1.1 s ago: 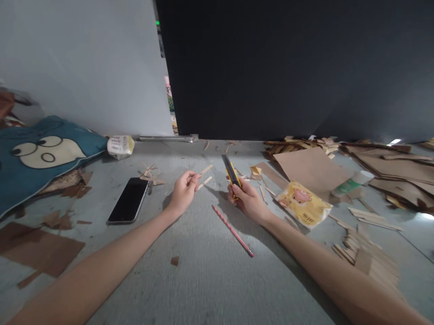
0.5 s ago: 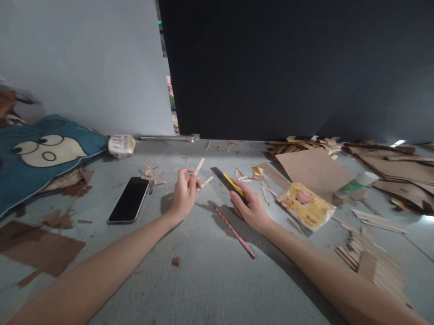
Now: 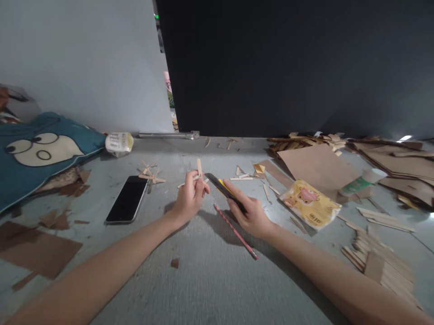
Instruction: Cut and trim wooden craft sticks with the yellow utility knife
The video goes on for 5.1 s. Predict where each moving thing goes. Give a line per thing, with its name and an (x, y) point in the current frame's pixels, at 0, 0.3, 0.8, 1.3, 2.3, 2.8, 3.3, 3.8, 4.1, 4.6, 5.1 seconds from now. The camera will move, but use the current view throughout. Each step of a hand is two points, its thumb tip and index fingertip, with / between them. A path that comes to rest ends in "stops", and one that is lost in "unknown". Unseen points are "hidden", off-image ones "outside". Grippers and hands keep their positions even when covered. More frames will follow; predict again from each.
yellow utility knife: (224, 190) (223, 190) (223, 191) (225, 197) (225, 197) (225, 198) (216, 195) (215, 198) (220, 195) (229, 205) (227, 182)
short wooden craft stick: (199, 169) (201, 170) (202, 171) (210, 173) (211, 173) (212, 174) (198, 176) (199, 178) (204, 170) (203, 172) (207, 179)
left hand: (203, 179)/(203, 177) (204, 180)/(202, 175) (205, 182)/(204, 174) (206, 184)/(210, 177) (208, 180)/(213, 181) (208, 181)/(215, 182) (209, 188)/(208, 181) (209, 190)/(208, 181) (210, 183)/(211, 175) (201, 179)/(205, 187) (204, 180)/(203, 191)
right hand: (228, 202)/(220, 182) (227, 203)/(218, 183) (227, 204)/(218, 183) (226, 207)/(219, 187) (227, 207)/(219, 189) (227, 208)/(220, 190) (224, 210)/(213, 189) (225, 213)/(215, 191) (225, 211)/(216, 187) (228, 199)/(220, 197) (229, 195)/(224, 185)

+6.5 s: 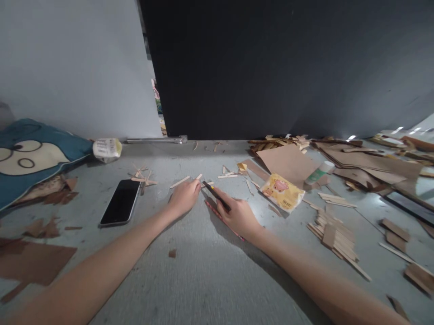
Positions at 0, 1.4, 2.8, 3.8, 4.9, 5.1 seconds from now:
left hand: (200, 185)/(199, 188) (202, 187)/(201, 191) (202, 187)/(201, 193) (203, 188)/(199, 195) (202, 188)/(195, 198) (203, 188)/(195, 198)

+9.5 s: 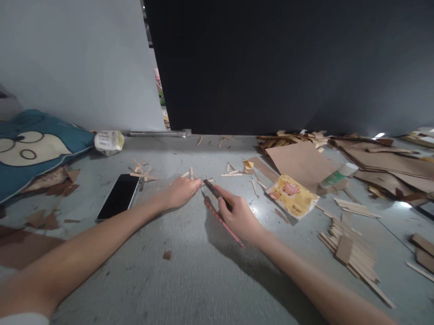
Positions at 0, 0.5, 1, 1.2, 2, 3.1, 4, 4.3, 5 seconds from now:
yellow utility knife: (216, 192) (218, 192) (227, 179) (226, 181) (215, 191) (219, 195) (219, 198) stops
left hand: (202, 184)/(196, 192) (199, 185)/(195, 191) (198, 184)/(196, 190) (201, 184)/(197, 192) (207, 200)/(201, 204) (204, 182)/(194, 192) (205, 187)/(200, 195) (204, 191)/(199, 196) (206, 188)/(200, 197)
right hand: (219, 199)/(208, 187) (221, 191)/(213, 187) (228, 186)/(222, 175) (226, 190)/(223, 178) (213, 196)/(215, 202) (224, 205)/(217, 188) (222, 207)/(214, 192) (219, 208)/(213, 191) (218, 208)/(212, 191)

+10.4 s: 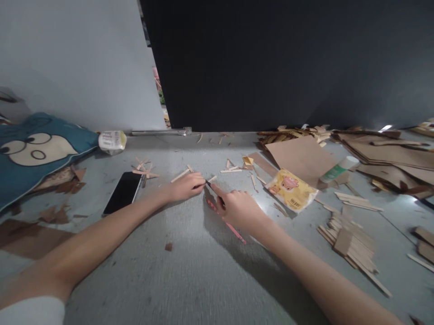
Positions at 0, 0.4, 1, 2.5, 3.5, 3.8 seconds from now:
yellow utility knife: (216, 194) (216, 192) (221, 190) (236, 174) (228, 177) (224, 178)
wooden craft stick: (211, 180) (211, 179) (209, 178) hidden (211, 168) (211, 166)
left hand: (205, 187)/(196, 192) (205, 187)/(197, 193) (195, 171)/(192, 182) unknown
right hand: (221, 201)/(212, 187) (221, 202)/(212, 188) (224, 198)/(217, 183) (236, 184)/(234, 178) (227, 179)/(223, 180) (222, 182)/(219, 175)

